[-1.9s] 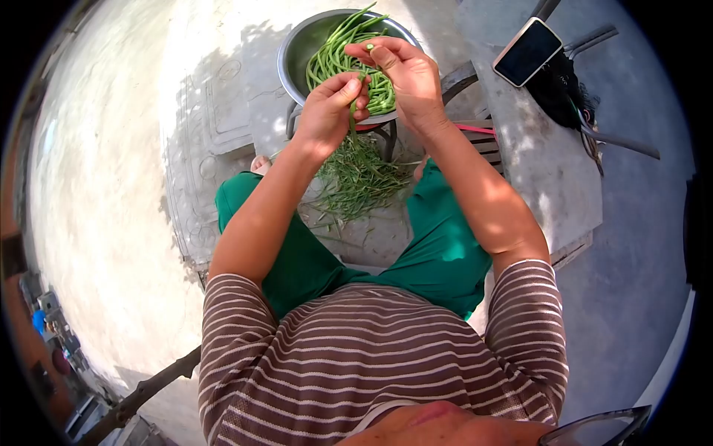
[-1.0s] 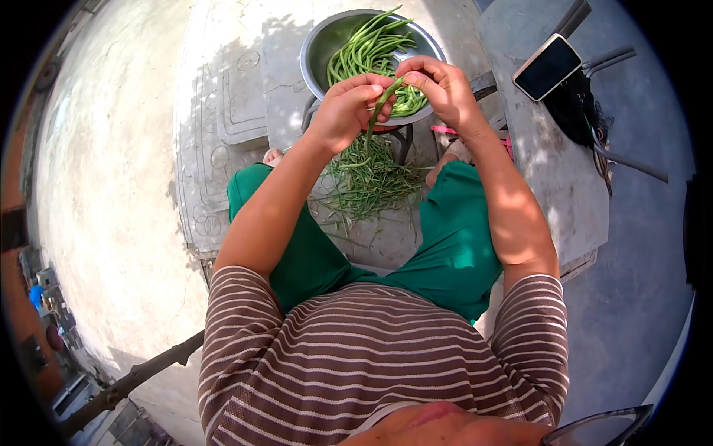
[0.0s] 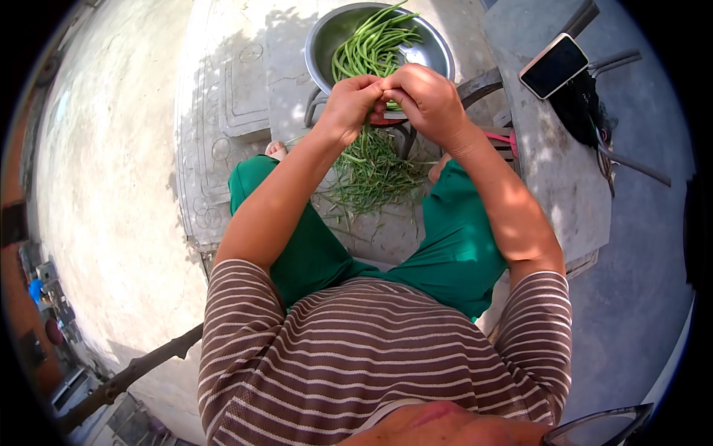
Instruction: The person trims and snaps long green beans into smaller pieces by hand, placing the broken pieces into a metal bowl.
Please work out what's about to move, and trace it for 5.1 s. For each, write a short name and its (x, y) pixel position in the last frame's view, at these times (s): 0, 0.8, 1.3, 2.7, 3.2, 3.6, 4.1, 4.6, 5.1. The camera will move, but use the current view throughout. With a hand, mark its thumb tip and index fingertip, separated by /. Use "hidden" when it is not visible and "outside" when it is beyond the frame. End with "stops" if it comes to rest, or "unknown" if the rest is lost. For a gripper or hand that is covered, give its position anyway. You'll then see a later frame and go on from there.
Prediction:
long green bean: (375, 107) (400, 89) (418, 86) (384, 99) (386, 93) (389, 97) (381, 96) (388, 100) (383, 83)
left hand: (384, 83)/(390, 90) (394, 63)/(410, 68) (416, 81)/(423, 97) (386, 73)/(396, 83) (380, 60)/(402, 71) (387, 84)/(392, 93) (368, 54)/(397, 70) (391, 85)/(405, 95) (379, 65)/(396, 80)
right hand: (391, 90)/(391, 86) (420, 54)/(413, 62) (422, 61)/(415, 67) (374, 88)/(379, 86) (399, 57)/(397, 62) (385, 70)/(386, 69) (384, 71)/(378, 73) (404, 55)/(402, 61) (407, 45)/(400, 54)

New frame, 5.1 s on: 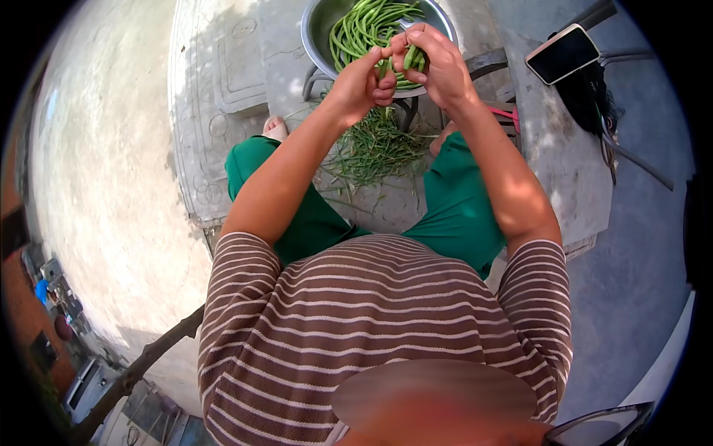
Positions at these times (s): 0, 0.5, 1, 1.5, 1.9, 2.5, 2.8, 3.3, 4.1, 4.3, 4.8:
long green bean: (385, 69) (389, 83) (376, 100) (386, 84) (393, 64) (402, 80) (391, 65) (391, 65) (390, 68) (391, 72) (386, 72)
left hand: (382, 50)/(399, 66) (378, 52)/(398, 65) (387, 66)/(395, 76) (381, 47)/(403, 56) (393, 61)/(397, 70) (399, 78)/(403, 82) (376, 46)/(400, 60) (391, 64)/(394, 72) (383, 57)/(395, 52) (383, 64)/(394, 60) (385, 61)/(395, 66)
right hand: (411, 33)/(404, 41) (407, 42)/(402, 50) (370, 80)/(370, 75) (389, 59)/(386, 62) (398, 48)/(398, 54) (405, 59)/(407, 73) (412, 41)/(408, 56) (394, 51)/(391, 58) (399, 50)/(394, 52) (412, 39)/(402, 38) (407, 43)/(404, 41)

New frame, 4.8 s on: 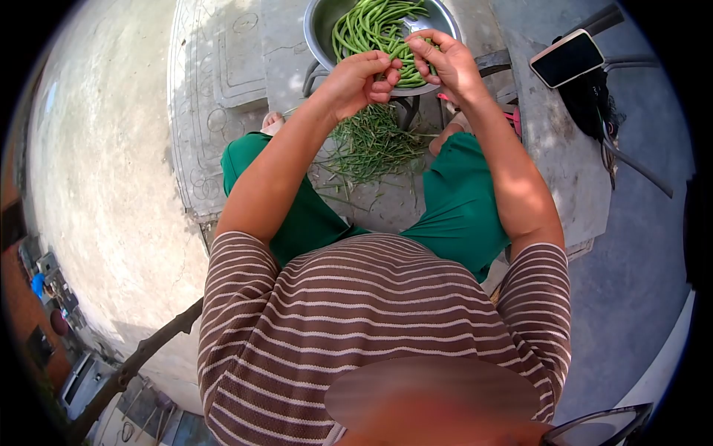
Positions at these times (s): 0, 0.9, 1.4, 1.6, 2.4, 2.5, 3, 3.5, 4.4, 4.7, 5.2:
long green bean: (390, 70) (390, 78) (394, 53) (397, 53) (389, 47) (394, 46) hidden hidden hidden hidden hidden
long green bean: hidden hidden hidden hidden hidden hidden hidden hidden (354, 91) (352, 22) (393, 37)
left hand: (389, 59)/(399, 65) (386, 63)/(398, 43) (384, 56)/(395, 55) (389, 56)/(394, 64) (386, 44)/(384, 45) (391, 49)/(391, 51) (409, 106)/(401, 102) (401, 103)/(395, 99) (331, 10)/(345, 2) (363, 27)/(380, 34) (385, 47)/(389, 48)
right hand: (412, 41)/(408, 40) (418, 21)/(411, 28) (417, 41)/(411, 37) (421, 42)/(415, 38) (397, 37)/(389, 39) (403, 27)/(390, 26) (384, 73)/(382, 66) (410, 15)/(402, 14) (401, 142)/(389, 137) (386, 80)/(382, 70) (426, 34)/(426, 13)

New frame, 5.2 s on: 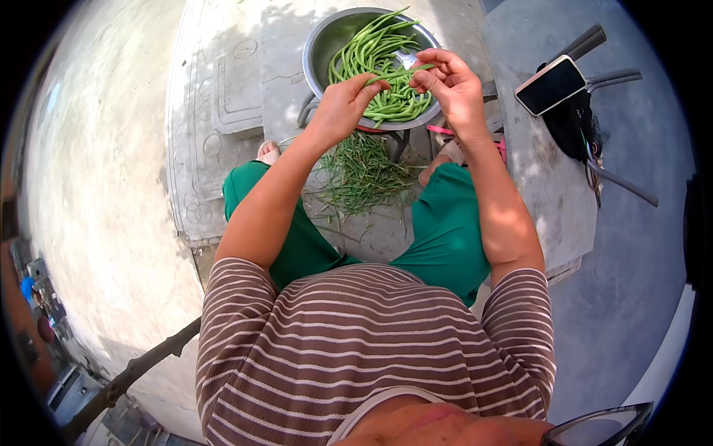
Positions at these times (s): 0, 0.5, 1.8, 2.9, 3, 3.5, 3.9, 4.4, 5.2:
long green bean: (388, 76) (388, 76) (379, 103) (371, 114) (384, 98) (384, 88) (383, 96) (386, 107) (368, 91)
left hand: (380, 85)/(383, 85) (383, 85)/(382, 80) (373, 82)/(380, 82) (385, 91)/(390, 84) (382, 97)/(387, 96) (372, 91)/(369, 84) (374, 98)/(372, 92) (374, 106)/(372, 99) (360, 94)/(357, 92)
right hand: (418, 73)/(419, 52) (425, 75)/(428, 59) (387, 87)/(389, 81) (392, 105)/(394, 95) (412, 88)/(411, 81) (418, 97)/(405, 93) (408, 94)/(399, 87) (403, 87)/(392, 107) (410, 92)/(399, 92)

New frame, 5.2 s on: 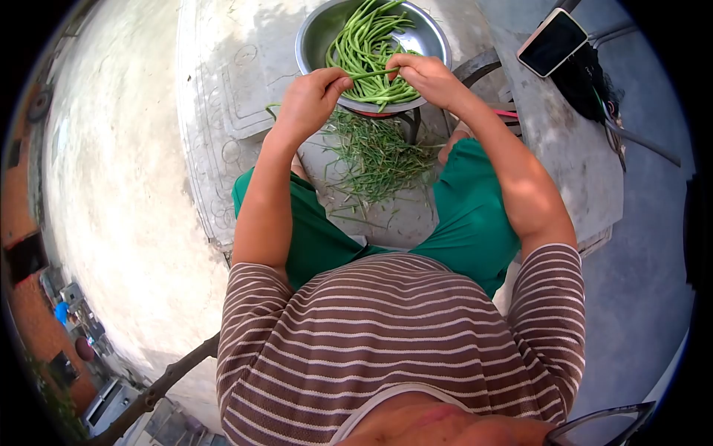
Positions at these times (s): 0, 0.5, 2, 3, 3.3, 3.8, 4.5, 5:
long green bean: (359, 76) (359, 90) (371, 105) (372, 96) (364, 101) (376, 97) (363, 112) (360, 109)
left hand: (349, 80)/(347, 79) (359, 85)/(357, 93) (375, 95)/(376, 107) (375, 95)/(379, 98) (366, 77)/(376, 80) (371, 73)/(385, 70) (360, 77)/(363, 76) (365, 88)/(366, 72)
right hand: (402, 70)/(392, 71) (413, 53)/(402, 57) (431, 35)/(420, 37) (383, 93)/(381, 84) (381, 73)/(378, 70) (411, 27)/(408, 13) (372, 97)/(382, 94) (379, 96)/(374, 85)

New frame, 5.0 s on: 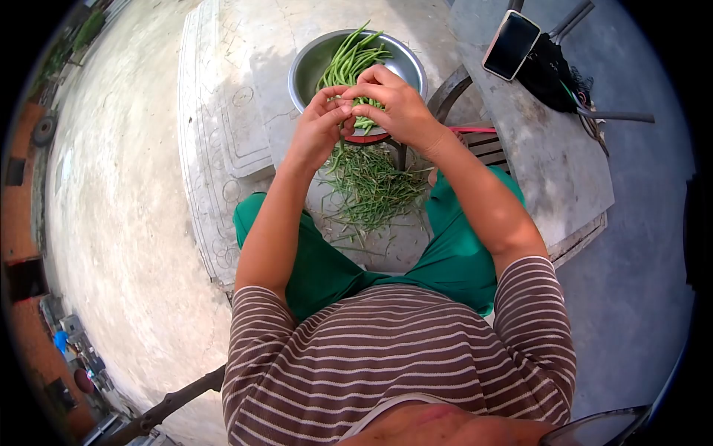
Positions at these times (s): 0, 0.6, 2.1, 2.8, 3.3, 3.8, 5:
left hand: (346, 103)/(347, 91) (353, 105)/(356, 107) (335, 92)/(339, 93) (351, 105)/(356, 103) (344, 100)/(350, 100) (340, 98)/(346, 100) (347, 101)/(352, 103)
right hand: (357, 106)/(352, 97) (360, 102)/(356, 93) (342, 119)/(352, 111) (374, 83)/(372, 75) (354, 94)/(346, 93) (355, 89)/(359, 77) (363, 95)/(359, 88)

